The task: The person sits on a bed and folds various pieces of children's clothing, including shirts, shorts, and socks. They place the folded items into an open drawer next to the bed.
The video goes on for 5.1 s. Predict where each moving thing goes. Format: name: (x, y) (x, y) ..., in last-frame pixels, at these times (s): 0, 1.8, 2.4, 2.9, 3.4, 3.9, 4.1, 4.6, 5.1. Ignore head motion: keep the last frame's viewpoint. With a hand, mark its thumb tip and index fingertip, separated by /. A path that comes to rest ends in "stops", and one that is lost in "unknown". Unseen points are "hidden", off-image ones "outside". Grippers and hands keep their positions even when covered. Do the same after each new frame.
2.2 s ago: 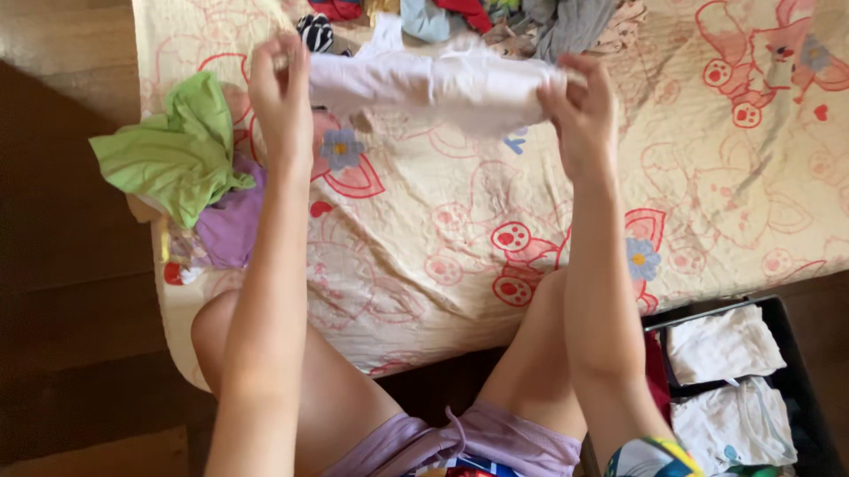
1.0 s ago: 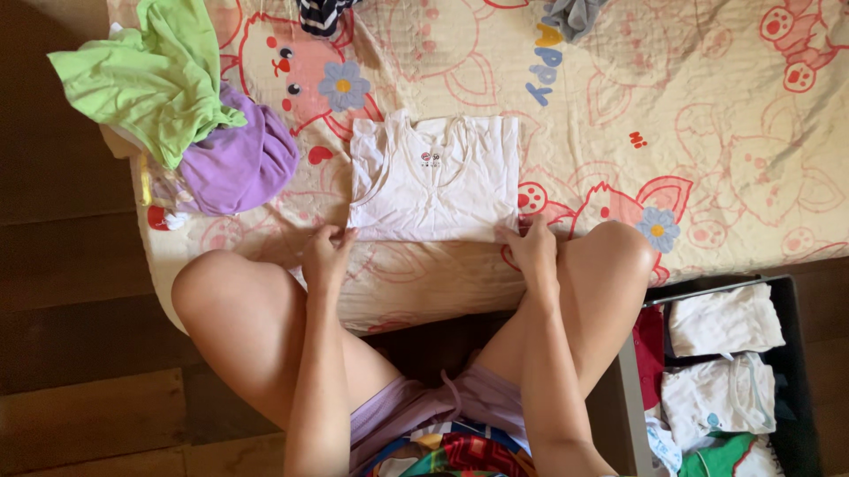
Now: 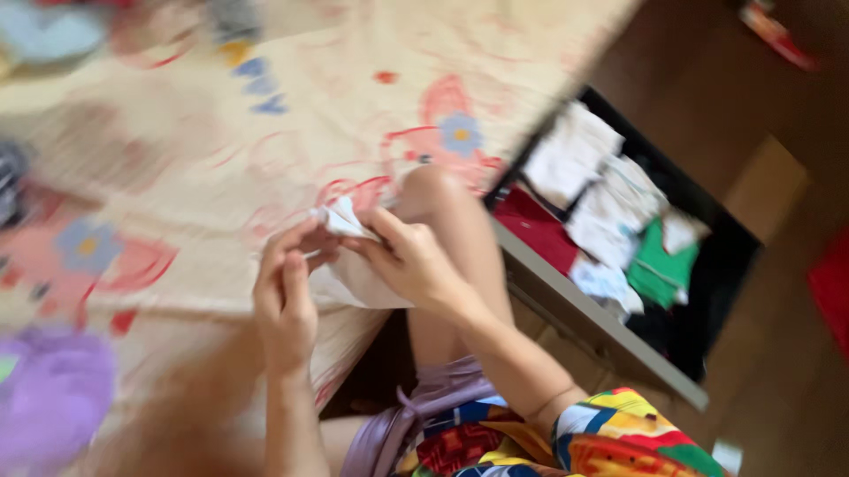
white tank top: (361, 258) hidden hidden hidden (613, 215) stops
navy and white striped shirt: (8, 183) (8, 183) (8, 183) (172, 182) (212, 247) (214, 206) (244, 238) (252, 260) (212, 294)
left hand: (294, 251)/(310, 223) (223, 295)/(192, 286) (236, 289)/(203, 281) (235, 282)/(201, 275) (158, 277)/(90, 295) (114, 294)/(105, 291) (160, 305)/(135, 310) (181, 319)/(168, 327) (166, 309)/(168, 314)

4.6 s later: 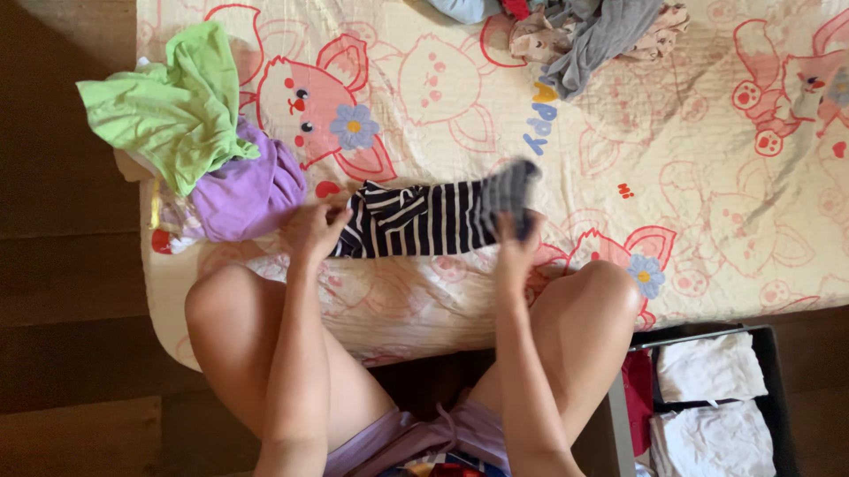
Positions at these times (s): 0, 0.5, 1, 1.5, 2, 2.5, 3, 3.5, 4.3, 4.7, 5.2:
navy and white striped shirt: (427, 217) (390, 217) (381, 205) (390, 228) (681, 381) (824, 470) (762, 436) hidden hidden (749, 463) (749, 463)
light blue tank top: (464, 9) (464, 9) (464, 9) (464, 9) (464, 9) (464, 9) (464, 9) (464, 9) (468, 53) (471, 210) (475, 233)
left hand: (349, 213)/(332, 210) (355, 200)/(346, 203) (347, 183)/(330, 185) (366, 232)/(359, 210) (467, 235)/(481, 223) (444, 211)/(450, 210) (418, 224)/(416, 213) (438, 235)/(429, 213) (444, 231)/(437, 211) (443, 226)/(441, 211) (473, 237)/(489, 210)
right hand: (500, 217)/(513, 211) (352, 255)/(359, 225) (393, 214)/(411, 177) (374, 244)/(366, 189) (620, 370)/(620, 337) (808, 470)/outside (712, 411)/(768, 429) (756, 311)/(777, 309) (482, 117)/(477, 104) (514, 258)/(509, 245) (496, 250)/(501, 234)

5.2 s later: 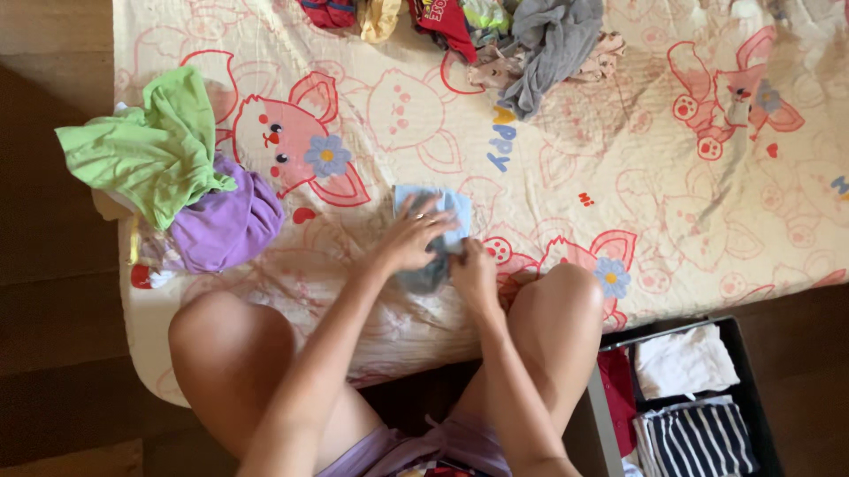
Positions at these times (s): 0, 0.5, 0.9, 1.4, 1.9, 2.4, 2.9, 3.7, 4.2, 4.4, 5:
light blue tank top: (432, 236) (432, 256) (447, 225) (439, 200) (429, 178) (433, 105) (407, 242) (408, 241) (420, 166) (439, 38) (442, 114)
left hand: (433, 243)/(445, 216) (437, 194)/(437, 183) (387, 199)/(387, 162) (349, 150)/(349, 128) (313, 61)/(306, 33) (286, 162)/(290, 150) (327, 256)/(315, 261) (344, 180)/(339, 181) (296, 119)/(290, 101) (263, 27)/(247, 8) (265, 45)/(235, 8)
right hand: (455, 253)/(459, 239) (498, 236)/(495, 221) (531, 217)/(519, 223) (537, 175)/(553, 175) (588, 91)/(598, 74) (606, 164)/(598, 162) (478, 287)/(476, 276) (471, 202)/(488, 193) (553, 137)/(566, 135) (597, 78)/(614, 73) (618, 94)/(642, 70)

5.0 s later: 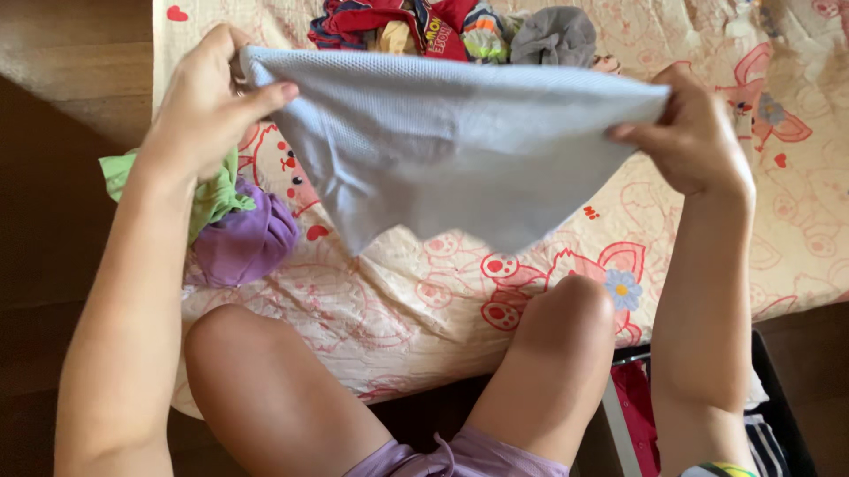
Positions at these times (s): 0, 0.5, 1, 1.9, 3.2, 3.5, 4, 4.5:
light blue tank top: (451, 146) (449, 196) (450, 166) (426, 194) (396, 195) (454, 285) (634, 409) outside
left hand: (292, 89)/(267, 59) (319, 137)/(292, 89) (319, 151)/(320, 104) (347, 244)/(347, 226) (355, 229)/(358, 220) (470, 309)/(476, 265) (596, 367)/(594, 358) (632, 393)/(632, 387)
right hand: (620, 124)/(642, 101) (595, 155)/(588, 128) (588, 177)/(587, 149) (522, 246)/(518, 239) (373, 247)/(380, 220) (474, 269)/(435, 275) (724, 467)/(683, 443) outside

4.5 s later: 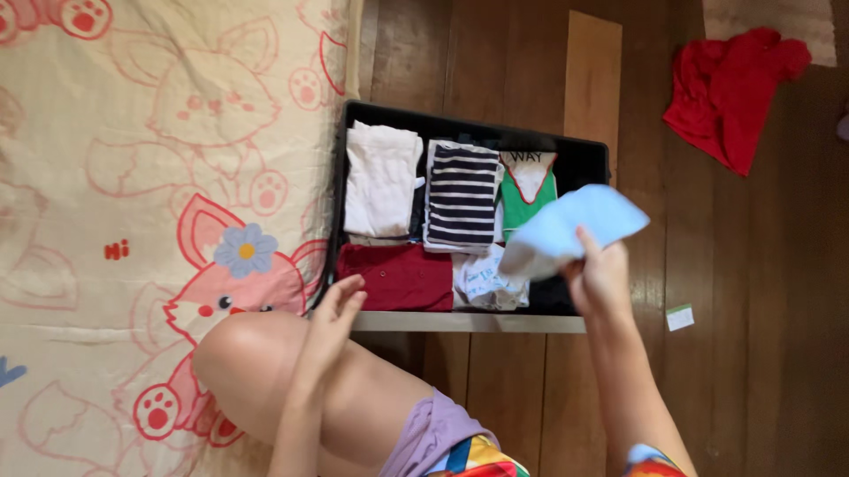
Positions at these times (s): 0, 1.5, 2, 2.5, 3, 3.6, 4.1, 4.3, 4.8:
lime, gray and navy patterned garment: outside outside outside outside outside (144, 354) outside outside outside
left hand: (360, 296)/(360, 280) outside outside outside outside outside outside outside outside
right hand: (581, 228)/(578, 213) (114, 232)/(99, 231) outside outside outside (141, 368)/(62, 337) outside (13, 422)/outside (8, 392)/outside

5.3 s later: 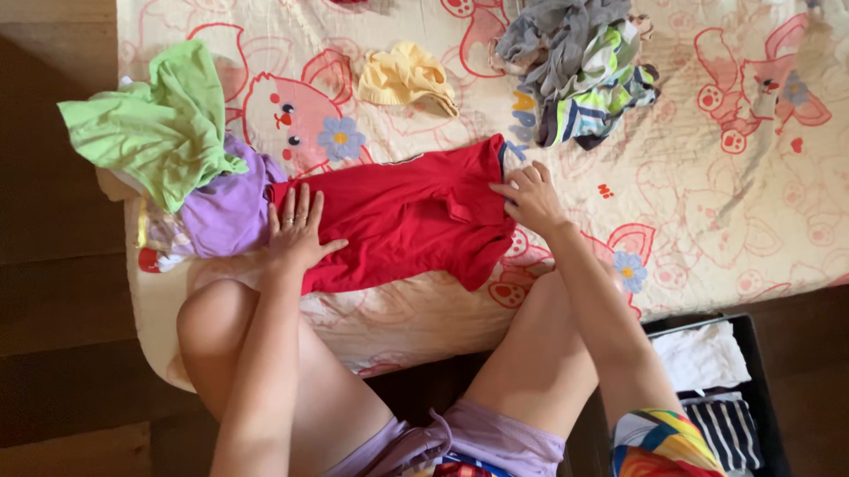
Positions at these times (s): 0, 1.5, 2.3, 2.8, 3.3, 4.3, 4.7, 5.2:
red cartoon print T-shirt: (398, 220) (399, 174) (396, 181) (363, 225) (401, 201) (410, 215) (462, 230) outside
left hand: (347, 247)/(321, 192) (294, 180)/(284, 176) (298, 194)/(293, 181) (291, 232)/(276, 209) (392, 230)/(374, 201) (379, 246)/(344, 227) (381, 239)/(430, 230) (475, 254)/(483, 253)
right hand: (507, 204)/(494, 191) (502, 127)/(502, 130) (439, 201)/(454, 164) (319, 281)/(314, 227) (431, 197)/(434, 195) (395, 199)/(420, 171) (444, 249)/(464, 227) outside

